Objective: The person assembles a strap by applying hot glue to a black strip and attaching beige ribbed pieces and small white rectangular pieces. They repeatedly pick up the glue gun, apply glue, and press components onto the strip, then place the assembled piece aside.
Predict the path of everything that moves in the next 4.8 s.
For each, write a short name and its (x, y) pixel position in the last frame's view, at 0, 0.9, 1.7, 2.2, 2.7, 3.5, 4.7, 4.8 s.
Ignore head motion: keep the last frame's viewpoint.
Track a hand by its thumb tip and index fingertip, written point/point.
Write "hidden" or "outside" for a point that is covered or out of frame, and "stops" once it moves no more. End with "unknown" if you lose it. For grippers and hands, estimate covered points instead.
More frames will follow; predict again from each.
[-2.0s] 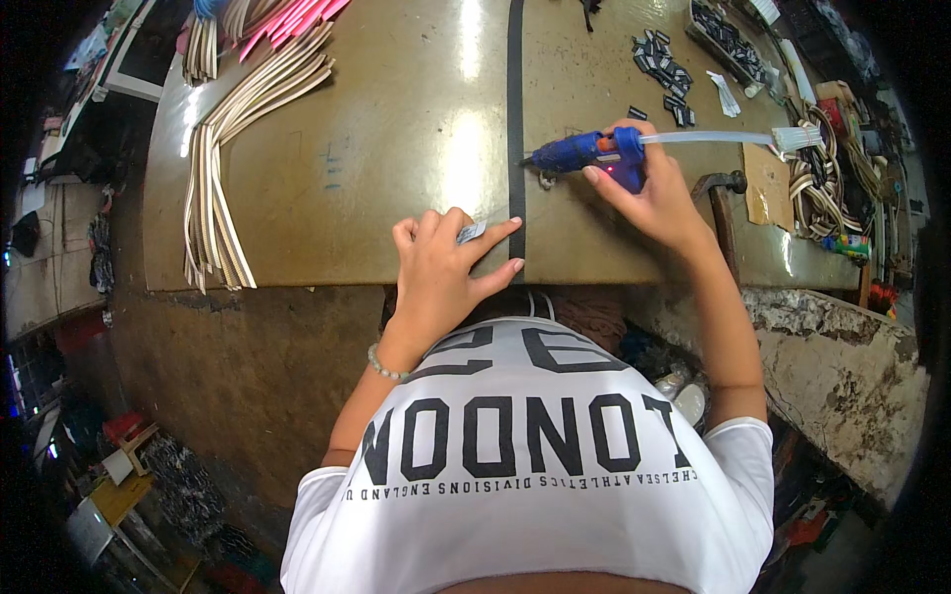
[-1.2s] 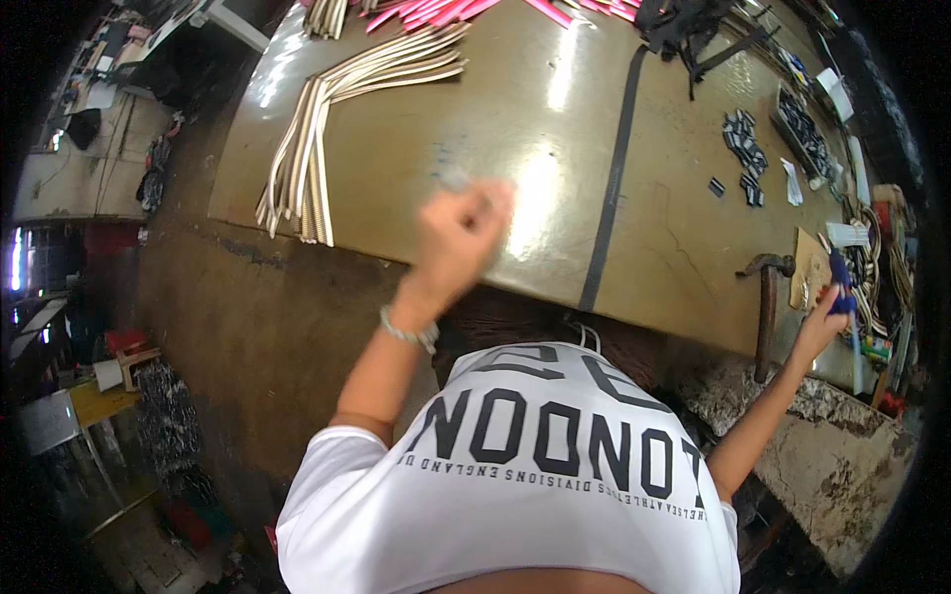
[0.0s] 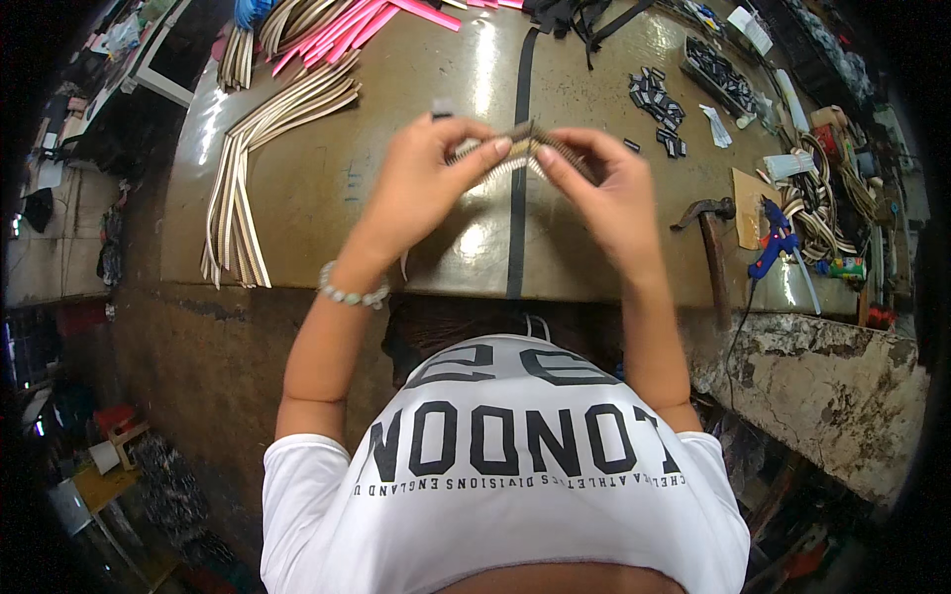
blue hot glue gun: (779, 233) (779, 233) (641, 158) (588, 141) (603, 212) (779, 245) stops
beige striped V-shaped strap: (523, 146) (521, 177) (520, 174) (518, 175) (520, 174) (522, 185) (521, 198) (520, 199)
small black and white label: (632, 146) (632, 146) (632, 146) (632, 146) (632, 146) (627, 146) (510, 199) (509, 200)
left hand: (508, 149)/(492, 143) (509, 184)/(516, 169) (506, 179)/(499, 170) (504, 180)/(498, 174) (505, 179)/(498, 171) (504, 188)/(498, 180) (504, 197)/(485, 202) (504, 200)/(485, 203)
right hand: (541, 151)/(545, 140) (532, 191)/(534, 178) (639, 178)/(654, 145) (580, 155)/(603, 131) (602, 234)/(618, 199) (621, 147)/(633, 148) (555, 246)/(556, 234) (555, 248)/(556, 236)

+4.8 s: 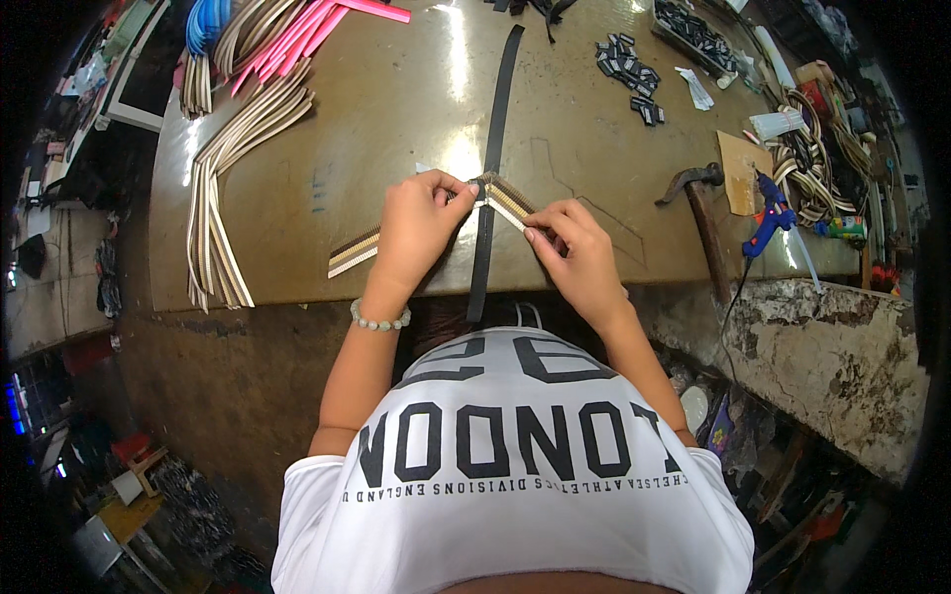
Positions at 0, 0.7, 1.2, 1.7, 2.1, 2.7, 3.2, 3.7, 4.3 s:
black fabric strip: (492, 159) (486, 165) (495, 157) (494, 159) (494, 142) (495, 147) (492, 141) (501, 133) (500, 140)
beige striped V-shaped strap: (490, 187) (494, 190) (491, 193) (494, 193) (500, 194) (492, 197) (496, 198) (498, 197) (508, 196)
claw hammer: (703, 215) (703, 215) (703, 215) (703, 215) (703, 215) (703, 215) (703, 215) (541, 210) (668, 203)
small black and white label: hidden (431, 174) (441, 177) (440, 176) (444, 178) (451, 183) (439, 186) hidden hidden
left hand: (473, 190)/(456, 195) (478, 197)/(474, 184) (479, 197)/(478, 183) (484, 195)/(479, 179) (491, 201)/(494, 176) (481, 201)/(484, 177) (474, 202)/(478, 180) (471, 212)/(466, 196) (483, 220)/(472, 204)
right hand: (531, 234)/(531, 222) (495, 294)/(485, 266) (496, 172)/(496, 167) (497, 166)/(496, 165) (515, 161)/(536, 158) (531, 244)/(500, 204) (587, 210)/(587, 170) (551, 228)/(567, 235) (673, 217)/(689, 209)

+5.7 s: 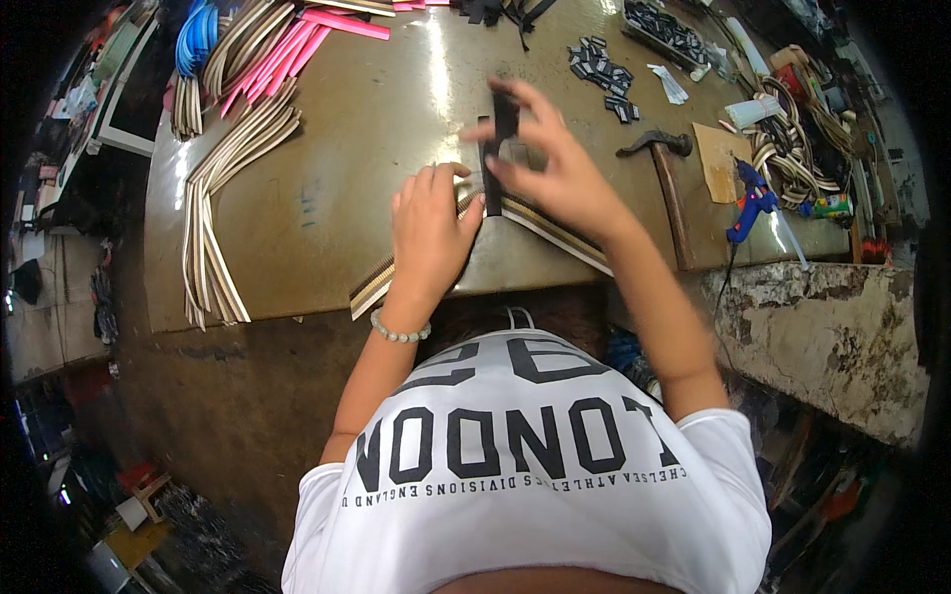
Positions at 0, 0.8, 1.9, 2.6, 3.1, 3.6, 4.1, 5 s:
blue hot glue gun: (755, 195) (755, 195) (568, 160) (569, 216) (748, 182) stops
black fabric strip: (493, 148) (494, 214) (501, 221) stops
small black and white label: hidden hidden hidden hidden (448, 210) (511, 217) (501, 216) (503, 229)
left hand: (477, 198)/(464, 184) (482, 206)/(491, 192) (494, 235)/(481, 195) (466, 230)/(474, 199) (462, 223)/(433, 163) (494, 225)/(493, 209) (492, 222)/(492, 207) (491, 235)/(488, 236)
right hand: (501, 163)/(469, 124) (522, 255)/(504, 246) (558, 172)/(578, 156) (560, 230)/(579, 202) (745, 184)/(757, 212) (530, 212)/(527, 202) (513, 236)/(509, 211) (514, 232)/(506, 224)

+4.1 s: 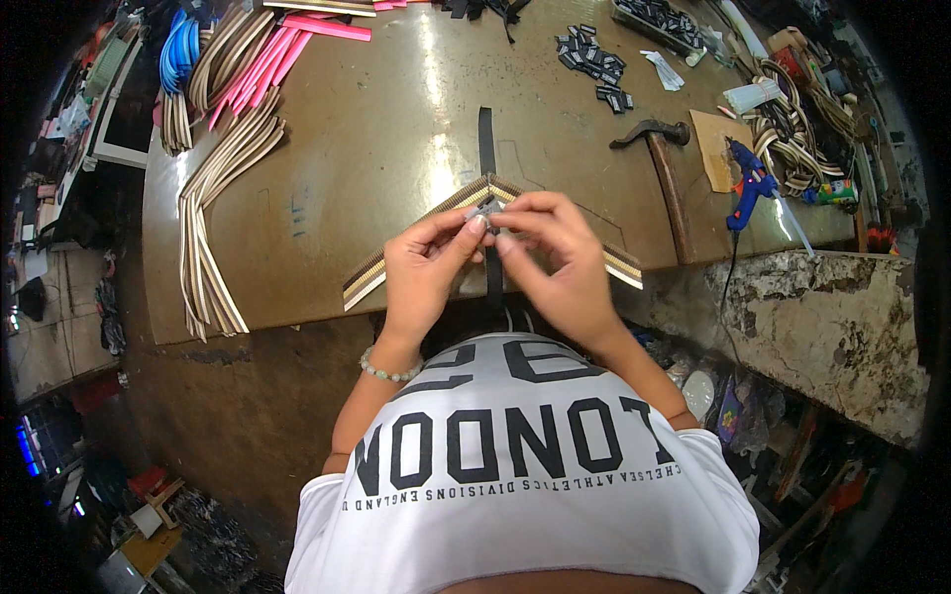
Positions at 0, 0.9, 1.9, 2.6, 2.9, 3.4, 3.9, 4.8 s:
black fabric strip: (487, 163) (487, 163) (487, 163) (496, 214) (492, 182) (487, 149) (485, 149) (490, 135)
beige striped V-shaped strap: (489, 186) (489, 186) (487, 186) (492, 186) (499, 196) (489, 212) stops
claw hammer: (666, 175) (666, 175) (666, 175) (666, 175) (666, 175) (654, 148) (541, 202) (676, 186)
small black and white label: (487, 218) (492, 230) (494, 192) (502, 193) (508, 198) (498, 216) stops
left hand: (480, 224)/(480, 208) (481, 237)/(479, 237) (474, 203)/(456, 186) (479, 202)/(465, 191) (482, 206)/(467, 196) (482, 219)/(487, 190) (418, 194)/(427, 171) (448, 242)/(431, 214)
right hand: (502, 239)/(496, 212) (504, 233)/(496, 224) (499, 195)/(516, 204) (504, 203)/(516, 197) (498, 146)/(483, 140) (638, 141)/(673, 122) (537, 217)/(563, 221) (675, 194)/(695, 200)

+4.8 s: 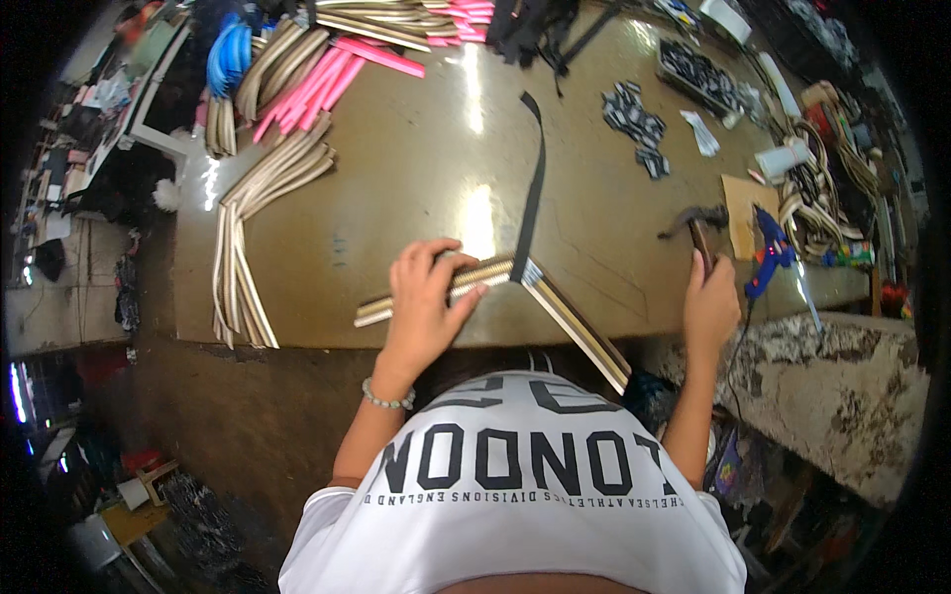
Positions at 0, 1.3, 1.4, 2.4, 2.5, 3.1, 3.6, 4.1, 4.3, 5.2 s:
blue hot glue gun: (773, 245) (773, 245) (773, 245) (773, 245) (773, 245) (603, 216) (560, 212) (647, 165) (781, 201) (765, 251)
black fabric strip: hidden (547, 83) (529, 155) (493, 208) stops
left hand: (482, 289)/(470, 262) (487, 145)/(495, 130) (488, 232)/(501, 216) (502, 329)/(500, 279) (502, 325)/(500, 275) (502, 325)/(504, 273) (504, 326)/(503, 274) (510, 326)/(498, 264) (415, 268)/(399, 227) (428, 273)/(416, 227)
right hand: (699, 258)/(717, 264) (584, 239)/(565, 228) (526, 225)/(497, 238) (724, 246)/(733, 258) (766, 278)/(783, 304) (616, 238)/(623, 208) (567, 229)/(582, 186) (657, 202)/(659, 164) (774, 206)/(771, 210) (506, 264)/(524, 157)

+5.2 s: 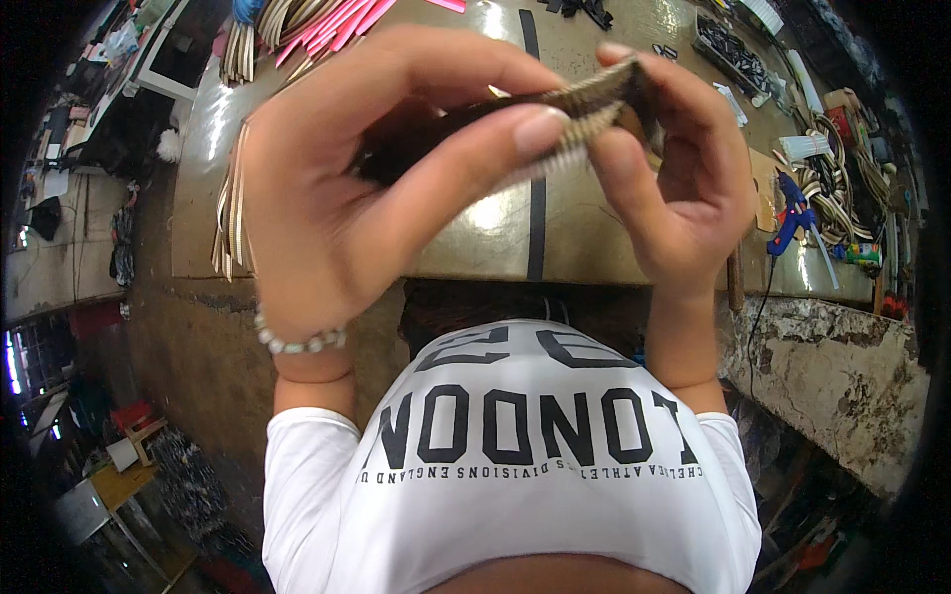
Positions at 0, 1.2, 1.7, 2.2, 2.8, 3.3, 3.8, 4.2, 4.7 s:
blue hot glue gun: (795, 211) (795, 211) (797, 167) (608, 126) (677, 173) (798, 231) stops
beige striped V-shaped strap: (602, 101) (537, 157) (536, 157) (538, 157) (537, 158) (536, 166) (534, 167) (534, 168) (535, 189)
small black and white label: hidden hidden hidden hidden hidden hidden (681, 121) (685, 123) (694, 155)
left hand: (519, 135)/(509, 87) (522, 169)/(534, 153) (519, 162)/(522, 147) (522, 161)/(525, 145) (523, 161)/(525, 144) (520, 173)/(521, 155) (516, 175)/(516, 160) (516, 174)/(517, 160) (515, 196)/(517, 182)
right hand: (594, 148)/(613, 53) (629, 216)/(638, 206) (777, 166)/(786, 177) (602, 143)/(624, 125) (685, 194)/(691, 190) (737, 166)/(739, 165) (687, 134)/(680, 115) (693, 130)/(680, 111) (699, 168)/(692, 145)

